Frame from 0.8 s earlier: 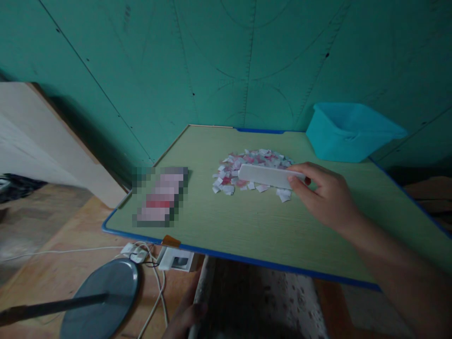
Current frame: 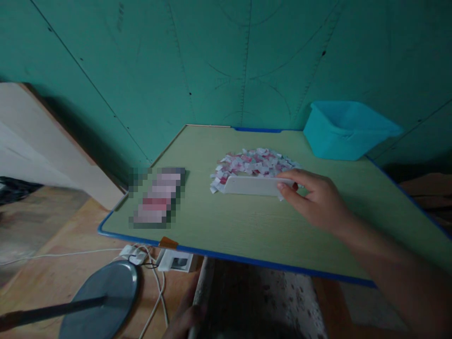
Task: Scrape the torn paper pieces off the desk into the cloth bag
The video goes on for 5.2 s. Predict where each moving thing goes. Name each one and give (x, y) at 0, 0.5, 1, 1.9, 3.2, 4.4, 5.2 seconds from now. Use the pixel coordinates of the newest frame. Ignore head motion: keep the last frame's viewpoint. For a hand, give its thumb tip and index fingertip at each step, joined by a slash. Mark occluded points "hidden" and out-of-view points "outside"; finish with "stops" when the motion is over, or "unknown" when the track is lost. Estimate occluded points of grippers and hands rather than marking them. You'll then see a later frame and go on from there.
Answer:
white plastic scraper: (257, 186) (293, 151) (264, 160) (285, 176) (274, 210) (277, 201) (272, 174)
patterned cloth bag: (258, 303) (252, 299) (256, 300) (256, 306) stops
left hand: (203, 307)/(199, 263) (193, 301)/(190, 259) (198, 300)/(194, 261) (197, 306)/(182, 256) (209, 302)/(203, 257) (204, 302)/(206, 268) (203, 298)/(196, 261)
right hand: (281, 185)/(274, 182) (311, 154)/(308, 149) (286, 163)/(280, 157) (307, 169)/(302, 169) (288, 193)/(285, 197) (292, 185)/(289, 185) (295, 169)/(292, 166)

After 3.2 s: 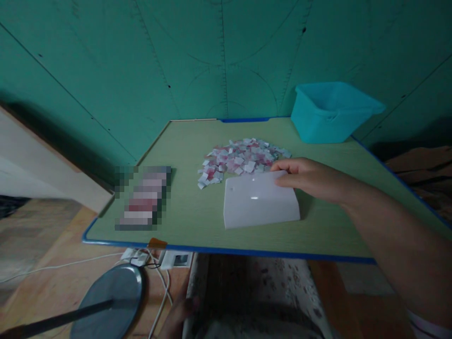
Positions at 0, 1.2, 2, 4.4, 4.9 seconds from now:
white plastic scraper: (261, 200) (263, 191) (257, 163) (301, 128) (281, 146)
left hand: (206, 295)/(198, 253) (202, 296)/(202, 263) (201, 292)/(192, 257) unknown
right hand: (274, 181)/(271, 185) (277, 173)/(274, 173) (279, 155)/(276, 153) (324, 124)/(321, 117) (299, 141)/(295, 137)

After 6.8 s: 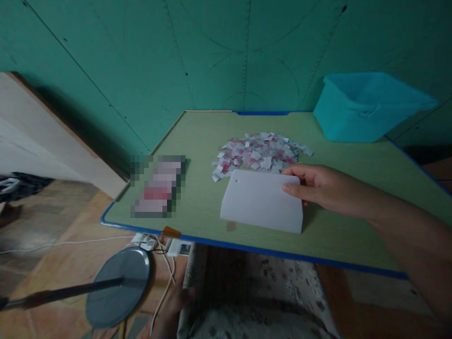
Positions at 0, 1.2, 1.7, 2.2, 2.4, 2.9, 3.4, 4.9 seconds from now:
white plastic scraper: (263, 201) (316, 135) (333, 153) (324, 163) (325, 161) (314, 176) (299, 185) (297, 214)
patterned cloth bag: (256, 294) hidden hidden hidden (283, 292) (285, 303) (286, 308) (286, 308)
right hand: (281, 189)/(278, 191) (347, 110)/(338, 112) (356, 127)/(353, 137) (343, 141)/(342, 150) (344, 141)/(344, 150) (328, 156)/(329, 160) (323, 180)/(324, 182) (317, 206)/(329, 209)

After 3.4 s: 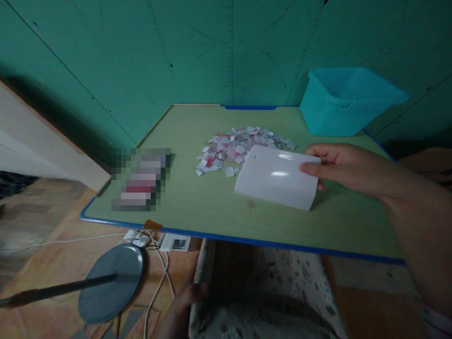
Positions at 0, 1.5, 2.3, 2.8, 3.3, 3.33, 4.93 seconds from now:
white plastic scraper: (278, 177) (274, 204) (271, 215) (288, 146) (288, 152) (287, 152) (292, 157)
left hand: (208, 284)/(212, 246) (206, 287)/(209, 253) (207, 286)/(215, 253) (205, 286)/(208, 265) (208, 285)/(203, 246) (207, 285)/(202, 247) (208, 282)/(196, 244)
right hand: (298, 171)/(301, 174) (291, 196)/(303, 199) (291, 205)/(303, 206) (308, 139)/(308, 146) (303, 142)/(302, 146) (302, 143)/(302, 147) (310, 141)/(311, 147)

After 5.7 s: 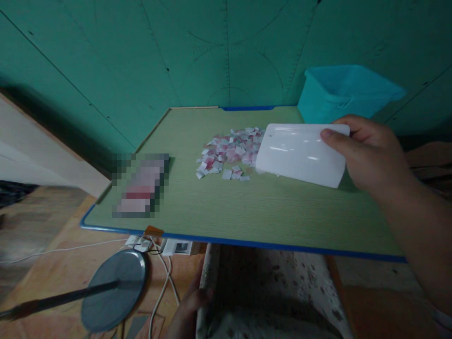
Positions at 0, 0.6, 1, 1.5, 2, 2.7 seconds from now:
white plastic scraper: (302, 153) (291, 157) (285, 161) (286, 156) (275, 166) (285, 160)
right hand: (320, 133)/(323, 140) (309, 142)/(310, 147) (303, 146)/(305, 150) (303, 143)/(304, 147) (291, 153)/(291, 157) (301, 144)/(303, 150)

